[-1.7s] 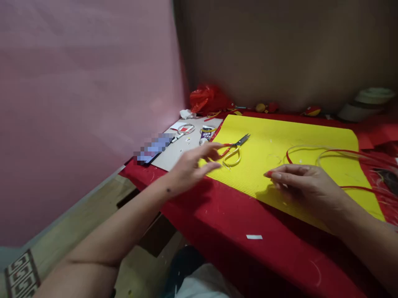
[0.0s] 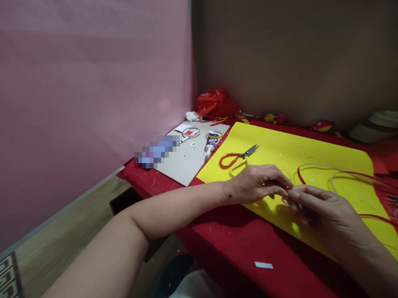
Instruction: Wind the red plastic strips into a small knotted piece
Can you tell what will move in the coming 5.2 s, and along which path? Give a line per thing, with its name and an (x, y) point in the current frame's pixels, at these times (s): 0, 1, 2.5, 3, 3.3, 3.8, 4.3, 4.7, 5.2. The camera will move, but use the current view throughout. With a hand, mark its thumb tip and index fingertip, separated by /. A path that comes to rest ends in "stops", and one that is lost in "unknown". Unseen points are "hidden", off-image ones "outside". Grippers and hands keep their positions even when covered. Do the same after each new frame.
small red knotted plastic strip piece: (288, 190) (279, 195) (292, 188) (291, 188) (292, 189) (296, 184) (291, 190) (298, 184) (292, 191)
left hand: (289, 193)/(290, 188) (275, 195)/(276, 195) (290, 187)/(288, 185) (291, 186)/(288, 187) (286, 186)/(285, 188) (301, 187)/(297, 186) (288, 188)/(284, 189) (300, 186)/(299, 185) (288, 189)/(283, 191)
right hand: (286, 193)/(290, 200) (276, 199)/(287, 206) (290, 189)/(300, 200) (289, 189)/(295, 201) (289, 190)/(301, 203) (296, 187)/(298, 195) (289, 191)/(301, 204) (300, 186)/(300, 191) (288, 191)/(300, 206)

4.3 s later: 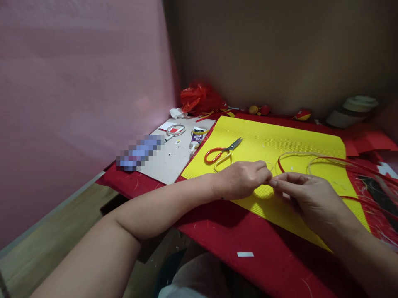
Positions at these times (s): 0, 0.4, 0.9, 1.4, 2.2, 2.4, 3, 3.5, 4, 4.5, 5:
small red knotted plastic strip piece: (270, 181) (275, 176) (271, 182) (273, 174) (269, 178) (272, 176) (270, 176) (274, 174) (269, 179) stops
left hand: (267, 180)/(265, 180) (276, 178)/(276, 176) (267, 181)/(264, 182) (271, 176)/(273, 176) (263, 176)/(263, 178) (270, 176)/(270, 179) (268, 176)/(268, 178) (273, 177)/(273, 178) (268, 177)/(264, 178) (271, 177)/(269, 179) (270, 178)/(268, 180)
right hand: (267, 183)/(279, 194) (276, 178)/(277, 181) (268, 182)/(279, 196) (276, 174)/(279, 181) (272, 182)/(275, 186) (274, 178)/(278, 183) (274, 181)/(279, 186) (276, 178)/(277, 181) (269, 179)/(273, 190) (270, 179)/(278, 189) (270, 181)/(280, 193)

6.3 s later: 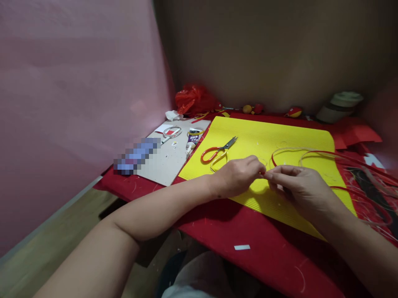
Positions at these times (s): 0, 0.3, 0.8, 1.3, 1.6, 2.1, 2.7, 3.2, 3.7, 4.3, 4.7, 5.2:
small red knotted plastic strip piece: (264, 174) (266, 171) (264, 175) (265, 169) (264, 172) (266, 167) (265, 169) (264, 170) (267, 168) (264, 170) (264, 170) (267, 166)
left hand: (263, 174)/(261, 175) (268, 173)/(267, 174) (263, 175)/(258, 176) (263, 169)/(264, 172) (258, 171)/(258, 173) (262, 169)/(266, 170) (262, 170)/(263, 169) (263, 171)/(263, 171) (265, 170)/(269, 168) (265, 170)/(264, 171) (263, 169)/(265, 171) (267, 170)/(268, 168)
right hand: (262, 174)/(272, 185) (265, 173)/(270, 180) (262, 176)/(271, 183) (266, 170)/(267, 176) (264, 174)/(270, 179) (267, 170)/(267, 173) (267, 172)/(268, 177) (265, 175)/(268, 179) (270, 171)/(269, 175) (264, 171)/(268, 177) (265, 172)/(269, 178) (269, 168)/(270, 174)

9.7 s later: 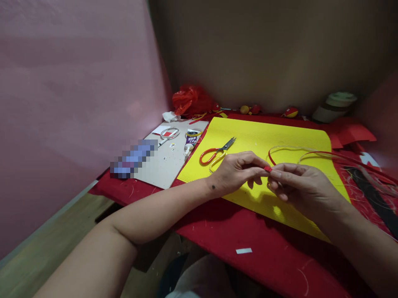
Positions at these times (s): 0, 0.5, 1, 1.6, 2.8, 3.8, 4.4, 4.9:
left hand: (270, 173)/(270, 173) (264, 176)/(262, 176) (264, 173)/(263, 176) (270, 171)/(269, 172) (269, 172)/(270, 171) (264, 169)/(264, 172) stops

